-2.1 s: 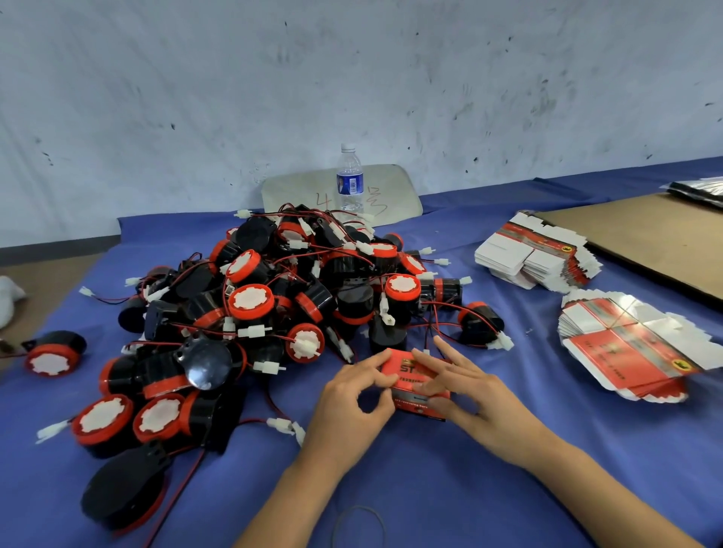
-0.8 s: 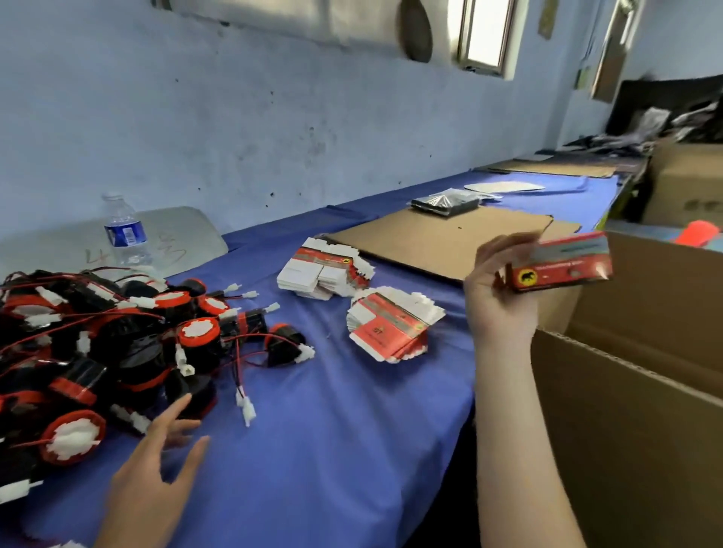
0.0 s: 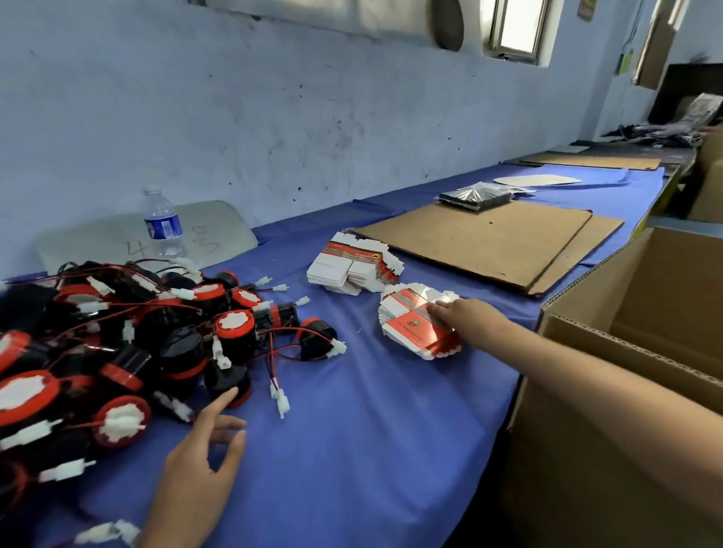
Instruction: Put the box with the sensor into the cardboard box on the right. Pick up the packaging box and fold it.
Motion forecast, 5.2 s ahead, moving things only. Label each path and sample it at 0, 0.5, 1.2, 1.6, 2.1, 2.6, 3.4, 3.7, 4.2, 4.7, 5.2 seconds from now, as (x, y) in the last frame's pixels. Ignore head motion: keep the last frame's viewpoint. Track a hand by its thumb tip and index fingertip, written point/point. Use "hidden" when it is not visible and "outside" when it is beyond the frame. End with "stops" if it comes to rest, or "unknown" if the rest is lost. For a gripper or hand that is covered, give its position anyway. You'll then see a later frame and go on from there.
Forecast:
red product box: (420, 320) (411, 282) (211, 390) (193, 396) (203, 392) (180, 411) (219, 416) (216, 419) (221, 426) (206, 434) (214, 444)
left hand: (242, 438)/(240, 393) (241, 437)/(243, 396) (234, 426)/(209, 391) (236, 421)/(151, 388) (199, 405)/(106, 368) (158, 419)/(192, 390) (192, 414)/(176, 368) (188, 431)/(166, 364) (220, 410)/(215, 382) (168, 409)/(195, 394) (267, 451)/(183, 366)
right hand: (455, 324)/(430, 300) (427, 244)/(429, 245) (258, 368)/(234, 354) (238, 363)/(221, 401) (244, 348)/(227, 336) (224, 395)/(219, 332) (234, 367)/(224, 356) (243, 382)/(243, 360) (241, 355)/(235, 385) (226, 391)/(206, 355) (208, 426)/(198, 386)

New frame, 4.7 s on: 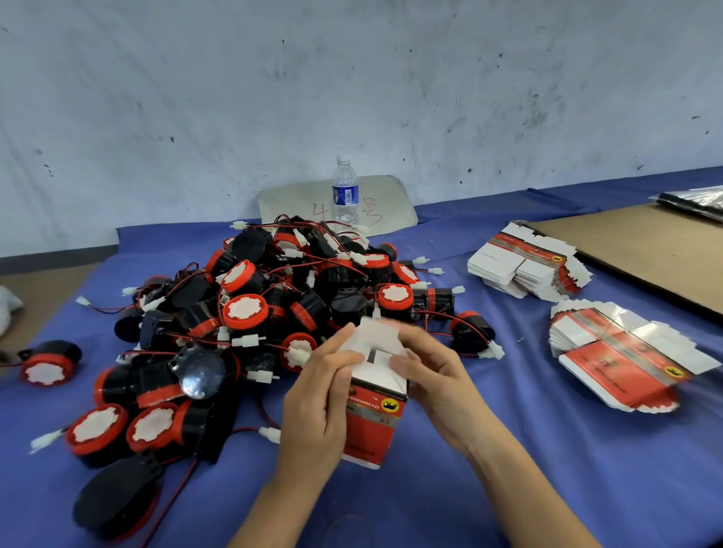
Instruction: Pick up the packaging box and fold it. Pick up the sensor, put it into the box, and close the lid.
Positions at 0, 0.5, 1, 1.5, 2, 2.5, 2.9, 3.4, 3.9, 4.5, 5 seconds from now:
red product box: (373, 395) (375, 407) (376, 386) (386, 379) (392, 366) (399, 403) stops
left hand: (344, 360)/(364, 353) (421, 434)/(362, 325) (412, 421)/(351, 323) (416, 419)/(354, 322) (412, 417)/(364, 331) (350, 415)/(376, 379) (306, 367)/(283, 327) (299, 368)/(263, 327) (276, 358)/(237, 314) (270, 344)/(278, 352) (378, 386)/(378, 408)
right hand: (389, 360)/(378, 321) (368, 386)/(361, 345) (386, 380)/(364, 336) (406, 347)/(383, 318) (398, 356)/(384, 353) (460, 322)/(441, 315) (455, 327)/(437, 320) (456, 327)/(438, 323) (457, 328)/(440, 321) (446, 328)/(433, 322) (368, 380)/(349, 343)

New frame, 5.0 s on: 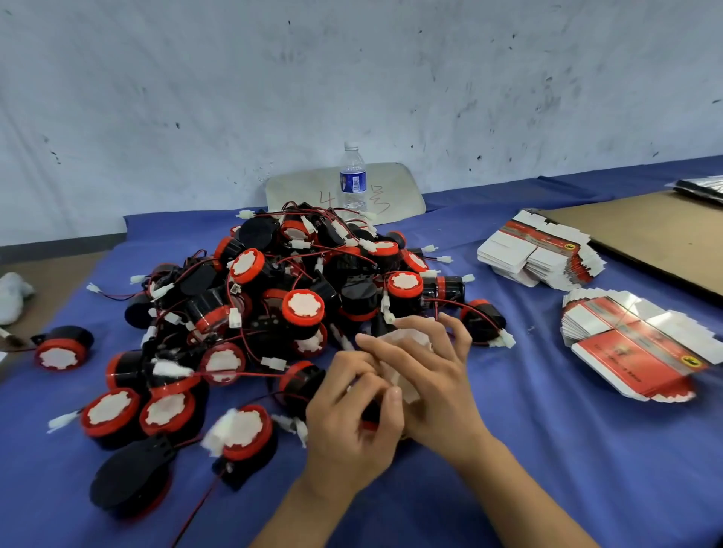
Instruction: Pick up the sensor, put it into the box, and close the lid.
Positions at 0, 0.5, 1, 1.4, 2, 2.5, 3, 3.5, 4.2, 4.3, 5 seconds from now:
red product box: (404, 373) (404, 373) (404, 373) (404, 373) (404, 373) (385, 359) (384, 354) (393, 361) (389, 360) (389, 361) (384, 356)
red and black wired sensor: (300, 386) (339, 396) (308, 331) (313, 334) (395, 360) (405, 344) (388, 377) stops
left hand: (390, 372)/(389, 394) (383, 393)/(364, 377) (333, 332)/(318, 318) (329, 325)/(298, 283) (404, 376)/(367, 324) (422, 389)/(341, 312) (407, 392)/(391, 378) (417, 391)/(384, 392) (426, 392)/(390, 333) (422, 392)/(387, 334) (415, 389)/(364, 320)
right hand: (379, 366)/(360, 329) (395, 353)/(376, 337) (406, 346)/(397, 317) (362, 373)/(382, 321) (400, 371)/(408, 322) (396, 351)/(413, 323) (395, 350)/(394, 366) (448, 315)/(452, 311) (411, 353)/(411, 355) (404, 350)/(407, 350) (406, 359)/(401, 348)

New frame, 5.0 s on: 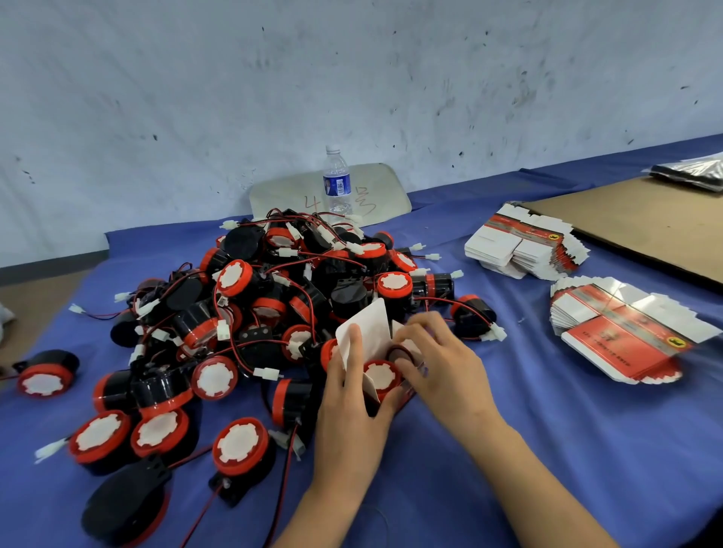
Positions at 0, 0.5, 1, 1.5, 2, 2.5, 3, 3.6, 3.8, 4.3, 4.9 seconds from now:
red product box: (376, 359) (384, 357) (384, 355) (386, 361) (398, 370) (404, 373) (392, 377) (387, 376) (392, 372) (412, 384) (423, 404)
left hand: (411, 389)/(355, 324) (407, 383)/(349, 323) (399, 383)/(388, 339) (391, 380)/(389, 347) (385, 390)/(392, 368) (436, 411)/(415, 381) (411, 392)/(397, 379) (387, 404)/(372, 347) (393, 405)/(377, 347) (407, 407)/(394, 344) (438, 421)/(410, 372)
right hand: (400, 360)/(395, 349) (405, 352)/(397, 362) (418, 357)/(407, 336) (410, 346)/(391, 359) (410, 345)/(399, 376) (412, 329)/(412, 333) (386, 357)/(376, 341) (376, 388)/(360, 354) (397, 391)/(363, 352) (410, 392)/(380, 352) (410, 388)/(421, 367)

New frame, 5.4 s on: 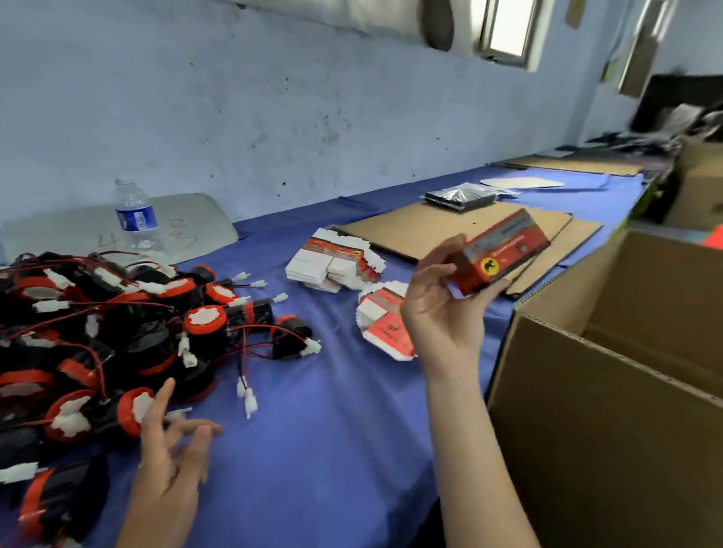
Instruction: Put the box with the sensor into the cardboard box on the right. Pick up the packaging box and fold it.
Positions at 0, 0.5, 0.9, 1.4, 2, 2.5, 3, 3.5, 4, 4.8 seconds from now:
red product box: (386, 322) (386, 322) (401, 323) (398, 321) (390, 307) (397, 280) (360, 271) (189, 391) (191, 386) (186, 398)
left hand: (199, 427)/(165, 378) (260, 407)/(245, 359) (221, 426)/(201, 377) (225, 435)/(201, 379) (226, 441)/(211, 387) (231, 443)/(222, 391) (233, 425)/(224, 387) (180, 417)/(186, 410) (147, 405)/(94, 371) (183, 428)/(138, 371)

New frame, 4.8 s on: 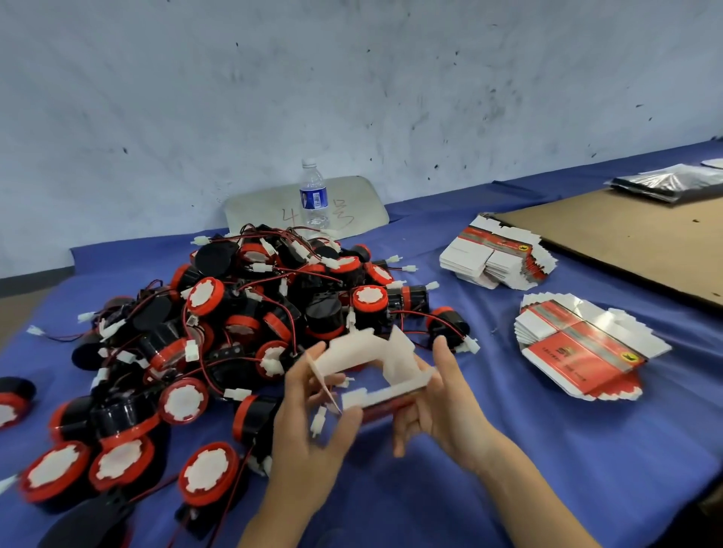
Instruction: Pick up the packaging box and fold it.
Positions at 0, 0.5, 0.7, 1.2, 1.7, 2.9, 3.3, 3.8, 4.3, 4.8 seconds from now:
red product box: (371, 379) (360, 381) (353, 376) (360, 385) (364, 394) (363, 423) (358, 431) (361, 457) (381, 381) (384, 386)
red and black wired sensor: (310, 368) (310, 368) (310, 368) (310, 368) (310, 368) (310, 368) (310, 368) (310, 368) (310, 368) (312, 384)
left hand: (362, 404)/(331, 342) (335, 385)/(316, 348) (342, 395)/(315, 347) (355, 400)/(343, 359) (360, 407)/(332, 366) (342, 390)/(351, 382) (337, 391)/(327, 372) (336, 390)/(358, 359) (345, 381)/(333, 341) (332, 395)/(298, 352)
right hand: (427, 336)/(362, 356) (375, 377)/(364, 357) (375, 378)/(360, 344) (387, 370)/(366, 355) (394, 374)/(393, 356) (387, 381)/(377, 335) (377, 378)/(374, 391) (361, 427)/(336, 380) (405, 359)/(387, 327) (354, 412)/(348, 382)

